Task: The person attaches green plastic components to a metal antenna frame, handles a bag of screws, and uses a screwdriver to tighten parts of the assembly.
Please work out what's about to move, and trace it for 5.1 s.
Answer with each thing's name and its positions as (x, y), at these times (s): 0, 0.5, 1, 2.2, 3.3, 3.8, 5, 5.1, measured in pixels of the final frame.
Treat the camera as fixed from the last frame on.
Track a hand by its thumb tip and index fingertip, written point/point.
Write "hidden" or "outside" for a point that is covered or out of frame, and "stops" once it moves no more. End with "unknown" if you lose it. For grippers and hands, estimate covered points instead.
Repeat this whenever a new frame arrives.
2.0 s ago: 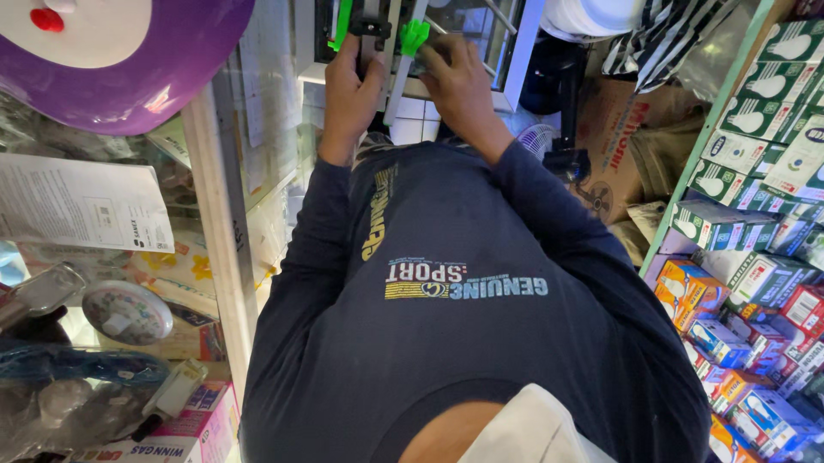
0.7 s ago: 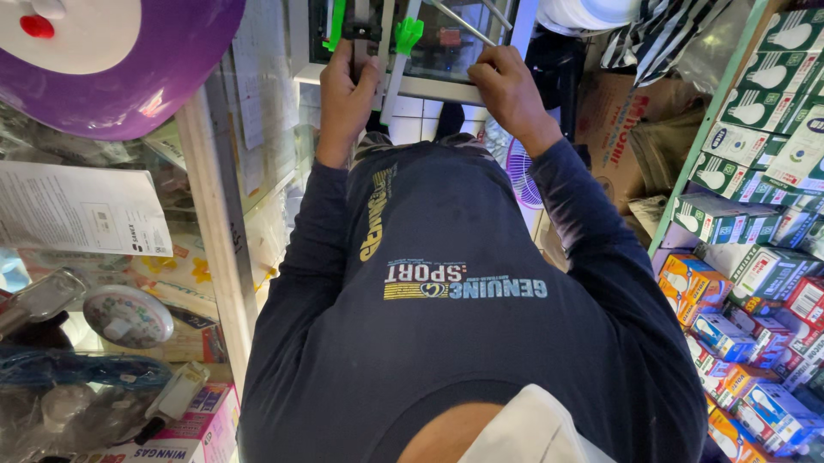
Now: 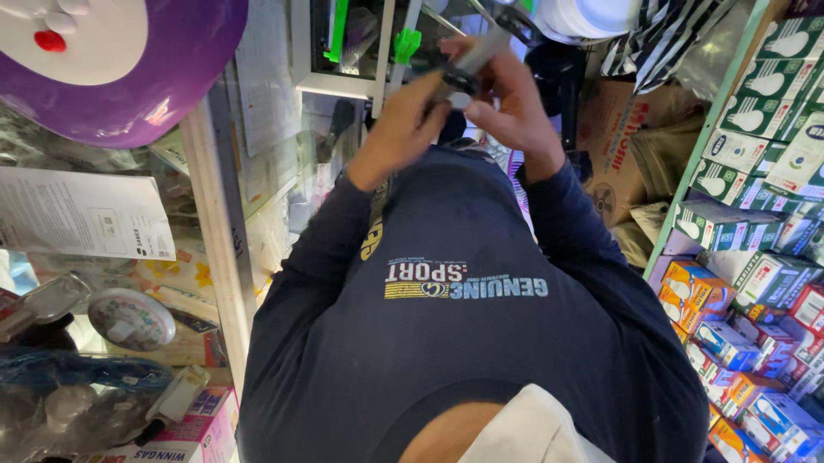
grey metal bar with black clips: (482, 53) (496, 6) (490, 3) (475, 14) (465, 8) (474, 5) stops
left hand: (442, 104)/(438, 95) (411, 75)/(391, 34) (411, 63)/(397, 33) (410, 60)/(412, 34) stops
right hand: (475, 94)/(471, 47) (496, 11)/outside (476, 13)/outside (451, 34)/(447, 12) (418, 35)/(422, 26) (425, 33)/(426, 24) stops

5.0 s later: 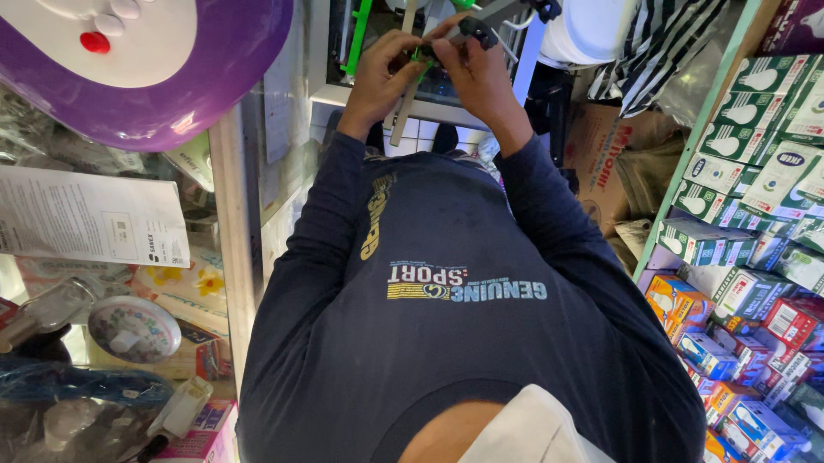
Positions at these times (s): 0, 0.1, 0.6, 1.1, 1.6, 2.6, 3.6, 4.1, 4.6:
grey metal bar with black clips: (489, 17) (486, 17) (475, 15) (467, 14) (462, 13) (499, 33) (453, 24) (447, 21) (437, 20)
left hand: (423, 66)/(422, 46) (423, 65)/(422, 44) (422, 63)/(422, 43) (423, 64)/(422, 45) (424, 67)/(424, 45) (435, 73)/(422, 48) (429, 70)/(419, 46) (428, 71)/(416, 50) (428, 66)/(415, 66)
right hand: (441, 44)/(439, 37) (439, 43)/(439, 36) (432, 41)/(435, 36) (432, 42)/(437, 41) (435, 38)/(440, 34) (445, 53)/(446, 41) (428, 48)/(426, 42) (425, 47)/(421, 37) (419, 43)/(416, 34)

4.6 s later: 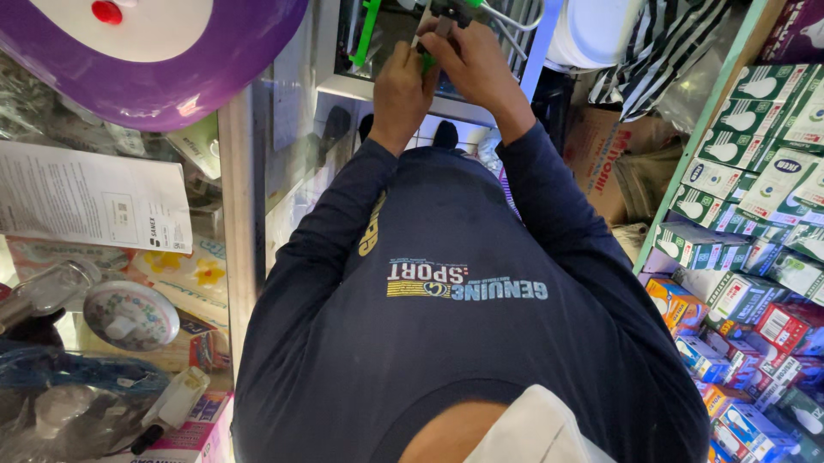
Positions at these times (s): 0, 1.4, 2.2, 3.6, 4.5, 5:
grey metal bar with black clips: (447, 15) (411, 26) (415, 30) (411, 38) (396, 3) outside
metal antenna frame with green plastic parts: (424, 57) (405, 56) (409, 57) (406, 55) (417, 32) (422, 13)
small metal screw: hidden hidden hidden hidden (434, 31) (450, 11)
left hand: (436, 62)/(422, 62) (417, 57)/(404, 48) (421, 56)/(408, 47) (416, 55)/(405, 43) (419, 39)/(407, 30) (427, 27)/(415, 22)
right hand: (428, 39)/(424, 29) (519, 63)/(520, 55) (490, 86)/(498, 84) (502, 95)/(503, 91) (441, 41)/(443, 33) (451, 22)/(461, 14)

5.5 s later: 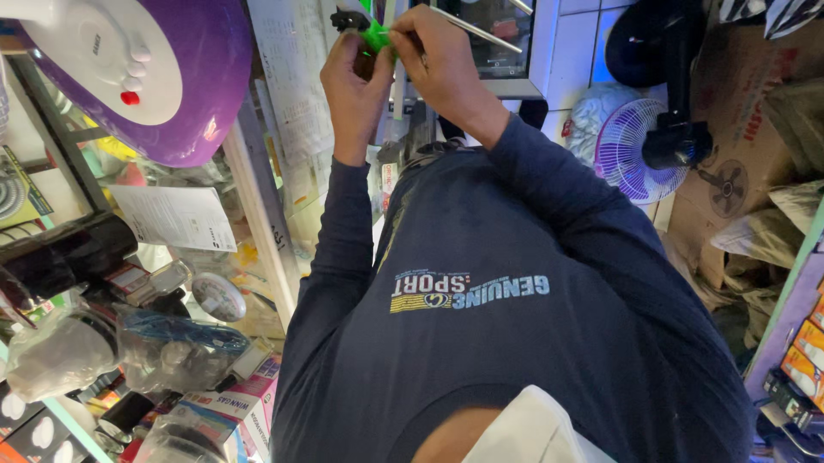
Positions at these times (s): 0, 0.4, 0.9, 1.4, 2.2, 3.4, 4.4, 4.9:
grey metal bar with black clips: (346, 9) (347, 7) (346, 2) (353, 4) outside outside outside outside
left hand: (386, 49)/(372, 54) (390, 48)/(374, 52) (391, 50)/(374, 53) (396, 48)/(381, 48) (395, 47)/(382, 51) (397, 55)/(384, 50) (376, 39)/(368, 41) (354, 21)/outside
right hand: (391, 38)/(399, 32) (389, 33)/(400, 31) (389, 35)/(405, 38) (401, 35)/(407, 32) (399, 42)/(408, 38) (399, 48)/(403, 41) (403, 54)/(402, 21) (406, 55)/(407, 20)

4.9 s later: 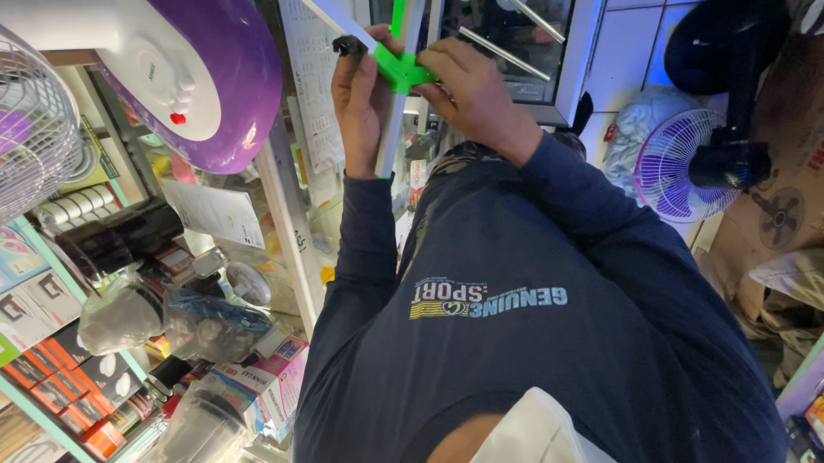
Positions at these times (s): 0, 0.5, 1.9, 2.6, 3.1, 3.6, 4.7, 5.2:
grey metal bar with black clips: (328, 13) (329, 13) (335, 0) (349, 3) (352, 0) (344, 4) (346, 5) (339, 2)
metal antenna frame with green plastic parts: (403, 69) (409, 70) (423, 67) stops
left hand: (369, 61)/(379, 34) (377, 68)/(383, 37) (384, 53)/(394, 30) (362, 52)/(385, 9) (369, 38)/(396, 31) (370, 42)/(395, 33) (371, 45)/(402, 35) (359, 46)/(389, 31)
right hand: (418, 90)/(419, 60) (415, 78)/(420, 66) (413, 90)/(426, 64) (418, 84)/(431, 58) (418, 82)/(430, 57) (418, 81)/(431, 48) (415, 81)/(433, 60) (482, 46)/(471, 27)

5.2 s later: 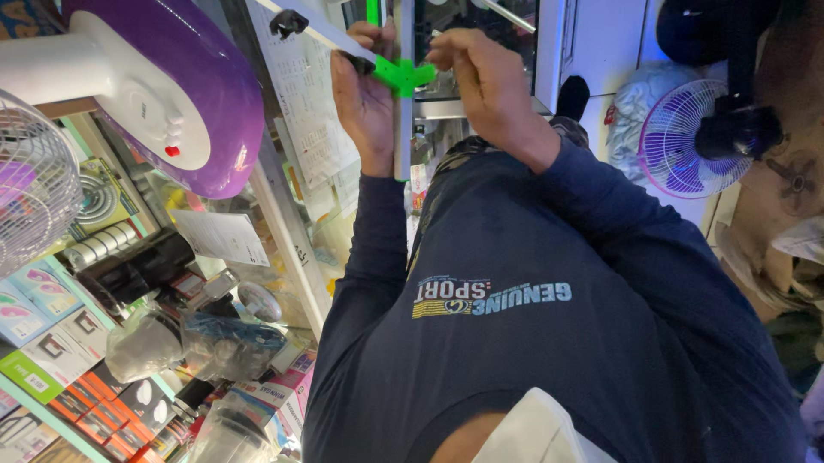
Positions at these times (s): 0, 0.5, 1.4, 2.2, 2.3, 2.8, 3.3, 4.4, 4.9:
grey metal bar with black clips: (313, 24) (318, 27) (328, 38) (365, 58) (372, 63) (390, 36) (383, 16) (369, 14) (351, 34)
metal antenna frame with green plastic parts: (404, 76) (402, 81) (391, 86) (405, 113) (405, 117) (398, 110) (402, 99) (394, 94) (393, 99)
left hand: (336, 64)/(363, 47) (340, 65)/(368, 49) (347, 68)/(370, 56) (383, 99)/(401, 83) (390, 109)/(399, 80) (400, 124)/(396, 88) (403, 116)/(394, 100) (396, 111)/(388, 93) (402, 117)/(385, 100)
right hand: (453, 53)/(440, 36) (404, 71)/(408, 62) (384, 73)/(393, 68) (413, 100)/(423, 103) (423, 96)/(436, 107) (419, 106)/(432, 117) (408, 110)/(417, 114) (401, 104)/(403, 102) (398, 110)/(396, 105)

